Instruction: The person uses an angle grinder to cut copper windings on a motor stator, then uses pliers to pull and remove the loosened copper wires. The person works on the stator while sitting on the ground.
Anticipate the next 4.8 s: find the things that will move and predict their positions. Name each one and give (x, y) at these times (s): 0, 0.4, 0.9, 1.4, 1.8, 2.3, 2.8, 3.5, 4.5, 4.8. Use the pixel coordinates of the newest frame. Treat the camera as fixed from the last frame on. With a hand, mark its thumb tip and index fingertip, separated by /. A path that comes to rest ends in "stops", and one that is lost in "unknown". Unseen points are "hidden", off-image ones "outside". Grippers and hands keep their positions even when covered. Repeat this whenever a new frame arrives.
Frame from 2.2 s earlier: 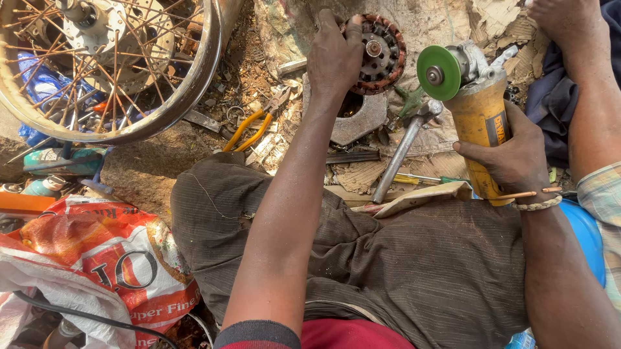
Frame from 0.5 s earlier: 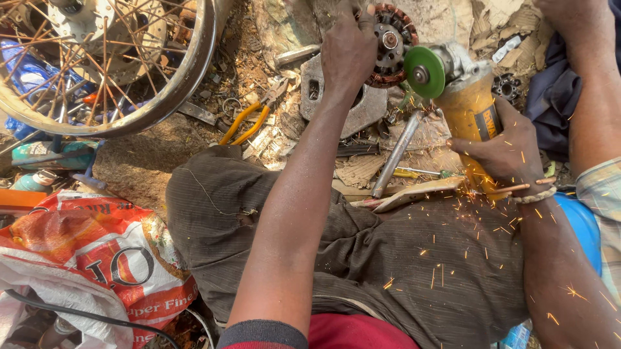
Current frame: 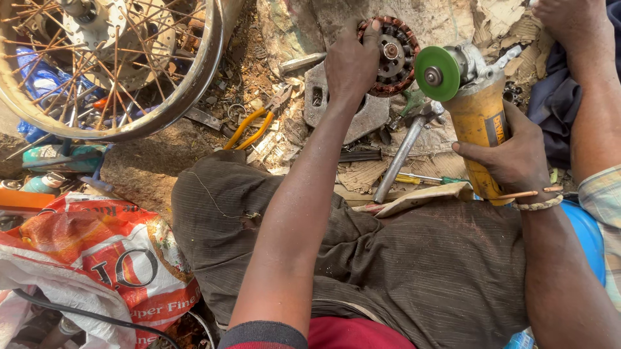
yellow angle grinder with green disc: (477, 116) (473, 119) (468, 119) (471, 118) (482, 115) (485, 117) (519, 106) (536, 99) (427, 119) (423, 120)
motor stator with copper windings and shaft: (386, 56) (389, 58) (387, 57) (389, 59) (386, 53) (382, 54) (358, 41) (360, 95) (348, 87) (340, 93)
left hand: (374, 27)/(359, 25) (376, 30)/(360, 27) (372, 26)/(359, 25) (375, 24)/(362, 26) (372, 23)/(354, 24) (362, 28)/(351, 24) (323, 17)/(335, 32) (355, 134)/(371, 106) (358, 71)/(354, 41) (359, 76)/(358, 46)
right hand: (456, 146)/(483, 107) (454, 148)/(480, 106) (448, 149)/(472, 111) (450, 150)/(478, 108) (459, 144)/(488, 107) (464, 146)/(494, 107) (487, 134)/(521, 102) (502, 126)/(533, 103) (419, 148)/(442, 113) (414, 148)/(437, 114)

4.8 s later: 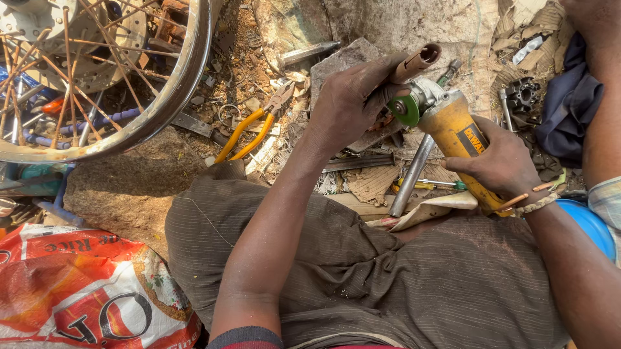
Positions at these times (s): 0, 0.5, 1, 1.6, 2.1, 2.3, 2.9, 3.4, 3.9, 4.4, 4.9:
yellow angle grinder with green disc: (456, 132) (454, 130) (560, 106) outside (614, 109) (612, 113) outside (526, 155) (512, 146) stops
motor stator with copper windings and shaft: (378, 111) (380, 113) (373, 103) (436, 87) (427, 77) (398, 85) (383, 76) (387, 89) (379, 85) stops
left hand: (403, 91)/(408, 54) (404, 92)/(408, 57) outside (411, 89)/(392, 89) (385, 86)/(383, 97) (375, 68)/(353, 71) (347, 66)/(333, 52) (352, 84)/(341, 60) (344, 81)/(336, 59) (343, 79)/(334, 58) (347, 84)/(336, 61)
right hand: (447, 166)/(471, 124) (444, 162)/(461, 132) (527, 130)/(553, 107) (577, 144)/(613, 105) (568, 143)/(607, 101) (565, 144)/(604, 102) (591, 150)/outside (502, 200)/(542, 142) (491, 194)/(526, 144) (479, 197)/(523, 138) (495, 193)/(535, 136)

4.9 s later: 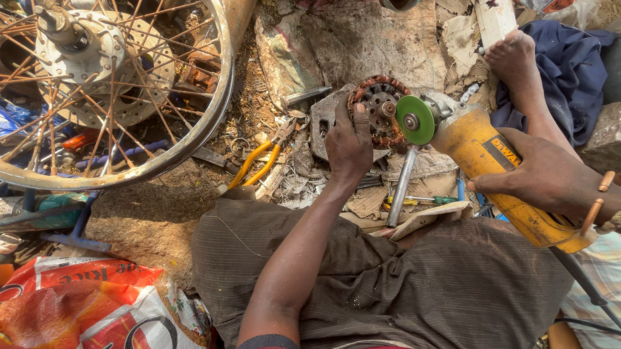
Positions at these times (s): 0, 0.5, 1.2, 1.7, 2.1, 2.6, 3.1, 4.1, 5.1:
yellow angle grinder with green disc: (479, 148) (499, 148) (479, 151) (474, 150) (475, 152) (485, 152) (474, 154) (474, 164) (481, 157)
left hand: (361, 109)/(344, 96) (360, 105)/(340, 93) (354, 101)/(344, 92) (358, 102)/(350, 93) (358, 104)/(349, 97) (360, 99)/(349, 97) (361, 101)/(353, 96) (365, 102)/(357, 99) (371, 102)/(359, 96)
right hand: (476, 185)/(494, 144) (488, 187)/(508, 164) (471, 185)/(497, 145) (467, 186)/(491, 142) (469, 189)/(492, 148) (474, 185)/(500, 150) (466, 190)/(488, 167) (458, 198)/(486, 164) (471, 193)/(493, 175)

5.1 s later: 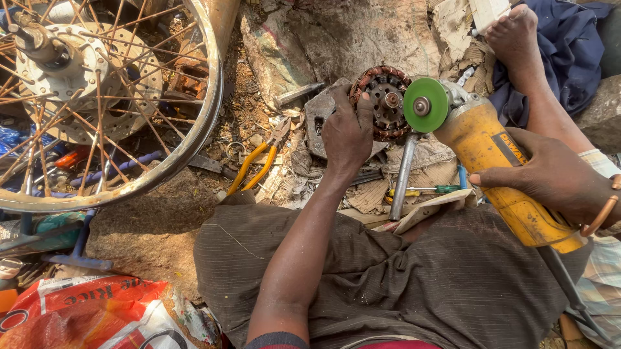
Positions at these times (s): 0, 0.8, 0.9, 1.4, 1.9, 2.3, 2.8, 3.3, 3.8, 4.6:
yellow angle grinder with green disc: (482, 145) (478, 143) (477, 142) (473, 147) (490, 151) (479, 144) (473, 143) (469, 150) (502, 152) (479, 155)
left hand: (365, 98)/(352, 91) (362, 94)/(350, 89) (363, 95)/(351, 89) (361, 94)/(352, 91) (355, 91)/(341, 87) (365, 97)/(346, 84) (361, 95)/(342, 82) (362, 97)/(346, 83) (360, 87)/(342, 79) (364, 92)/(348, 83)
right hand: (474, 184)/(495, 163) (470, 181)/(491, 157) (470, 180)/(494, 151) (464, 183)/(485, 143) (479, 187)/(496, 167) (468, 180)/(489, 160) (463, 180)/(484, 160) (457, 183)/(487, 155) (487, 188)/(503, 170) (465, 190)/(486, 158)

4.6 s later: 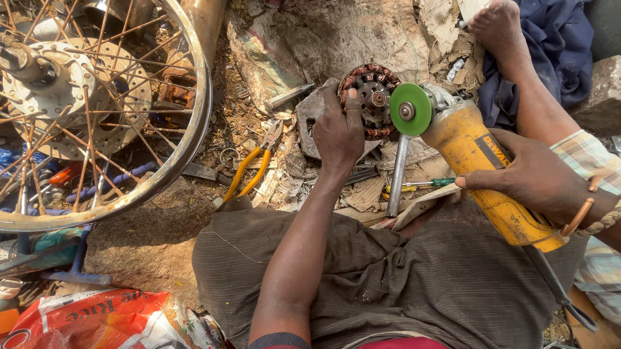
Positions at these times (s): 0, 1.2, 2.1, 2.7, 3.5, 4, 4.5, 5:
yellow angle grinder with green disc: (470, 148) (480, 150) (468, 141) (462, 142) (460, 148) (485, 152) (471, 151) (462, 149)
left hand: (352, 92)/(335, 83) (347, 92)/(333, 96) (359, 91)/(344, 78) (354, 90)/(338, 76) (355, 93)/(340, 81) (359, 96)/(332, 89) (357, 93)/(349, 90) (357, 92)/(350, 89)
right hand: (457, 184)/(477, 150) (470, 188)/(494, 164) (456, 176)/(476, 158) (451, 176)/(470, 158) (440, 180)/(467, 148) (472, 188)/(493, 166) (457, 186)/(476, 164) (445, 182)/(470, 157)

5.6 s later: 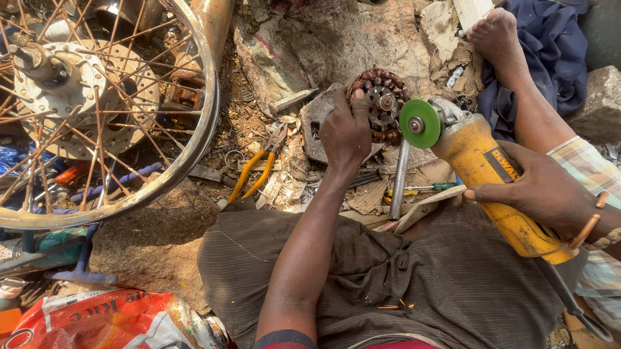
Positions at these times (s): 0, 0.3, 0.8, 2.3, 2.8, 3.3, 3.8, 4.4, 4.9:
yellow angle grinder with green disc: (477, 161) (490, 159) (470, 148) (489, 155) (480, 155) (471, 155) (466, 157) (481, 164) (480, 160)
motor stator with copper windings and shaft: (380, 105) (370, 104) (382, 103) (376, 109) (395, 113) (386, 105) (388, 108) (380, 103) (380, 109)
left hand: (357, 94)/(346, 92) (349, 93)/(335, 90) (365, 95)/(346, 82) (363, 97)/(342, 93) (378, 98)/(363, 87) (368, 95)/(351, 82) (370, 97)/(355, 85) (355, 96)/(342, 89) (363, 98)/(349, 92)
right hand: (468, 198)/(488, 165) (479, 191)/(493, 170) (461, 181)/(476, 164) (477, 187)/(492, 166) (469, 187)/(485, 171) (457, 184)/(469, 166) (448, 186)/(474, 166) (471, 197)/(488, 175) (470, 190)/(480, 174)

